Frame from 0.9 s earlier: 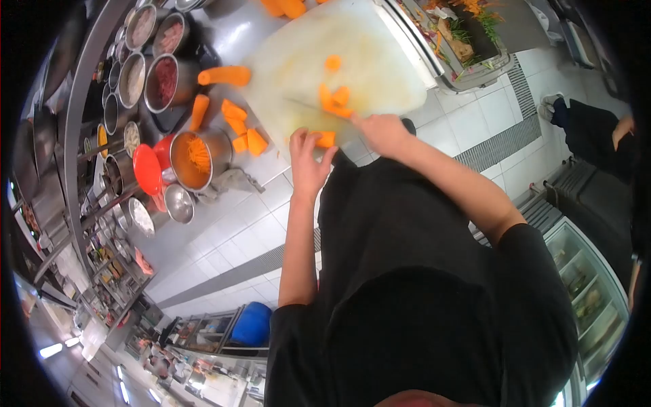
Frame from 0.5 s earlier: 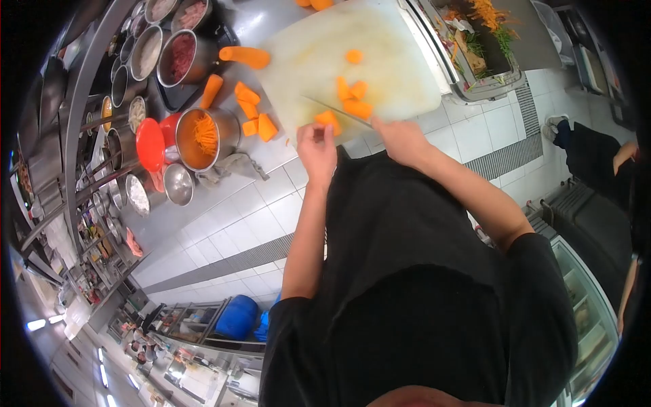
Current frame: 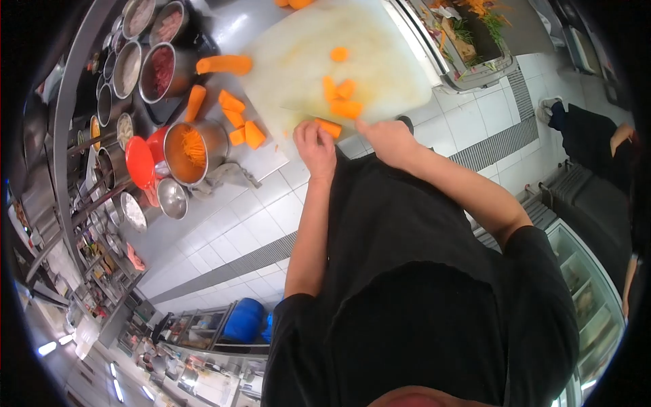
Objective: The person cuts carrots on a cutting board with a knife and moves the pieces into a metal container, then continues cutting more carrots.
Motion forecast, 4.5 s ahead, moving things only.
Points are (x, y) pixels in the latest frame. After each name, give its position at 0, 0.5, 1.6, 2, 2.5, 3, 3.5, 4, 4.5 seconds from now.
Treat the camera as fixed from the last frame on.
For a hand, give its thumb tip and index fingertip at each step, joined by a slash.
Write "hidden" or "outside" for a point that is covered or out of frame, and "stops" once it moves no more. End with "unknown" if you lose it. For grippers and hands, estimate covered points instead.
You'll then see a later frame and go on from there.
kitchen knife: (325, 119) (337, 127) (323, 122) (337, 107) (333, 122) (337, 128) (317, 118) (332, 105) (329, 117)
right hand: (377, 139)/(366, 127) (391, 152)/(388, 141) (371, 140)/(364, 130) (388, 128)/(372, 113) (383, 145)/(375, 133) (392, 153)/(388, 143) (365, 138)/(358, 128) (384, 132)/(371, 117) (380, 136)/(370, 125)

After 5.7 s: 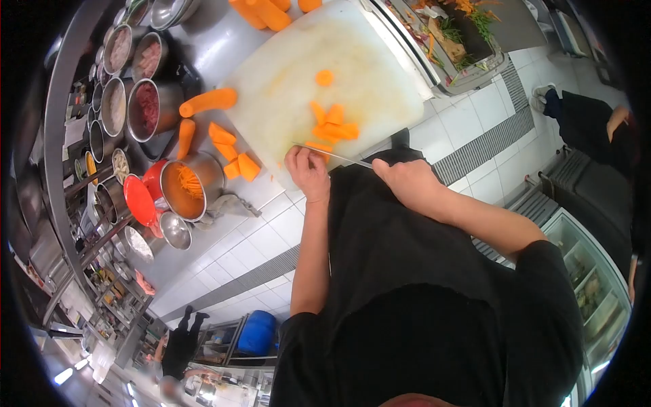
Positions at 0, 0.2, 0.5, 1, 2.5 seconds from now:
kitchen knife: (340, 158) (329, 153) (315, 145) (324, 133) (308, 150)
right hand: (396, 180)/(391, 171) (384, 175)/(379, 166) (367, 164)/(358, 152) (379, 161)/(365, 145) (358, 168)/(353, 158)

